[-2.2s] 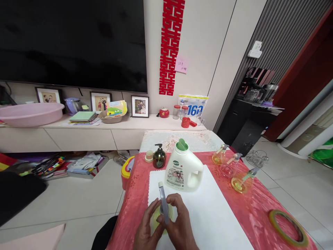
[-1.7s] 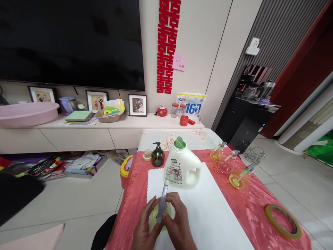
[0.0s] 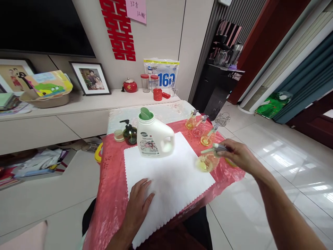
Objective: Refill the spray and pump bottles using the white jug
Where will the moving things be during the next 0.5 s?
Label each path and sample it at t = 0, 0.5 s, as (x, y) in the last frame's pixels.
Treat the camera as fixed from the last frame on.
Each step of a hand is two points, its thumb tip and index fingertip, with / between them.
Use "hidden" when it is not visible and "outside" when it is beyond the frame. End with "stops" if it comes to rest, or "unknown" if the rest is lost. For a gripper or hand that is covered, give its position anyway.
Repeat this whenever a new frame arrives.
ribbed yellow spray bottle with grey trigger: (209, 160) (218, 148)
right hand: (217, 151)/(218, 151) (224, 140)/(225, 140)

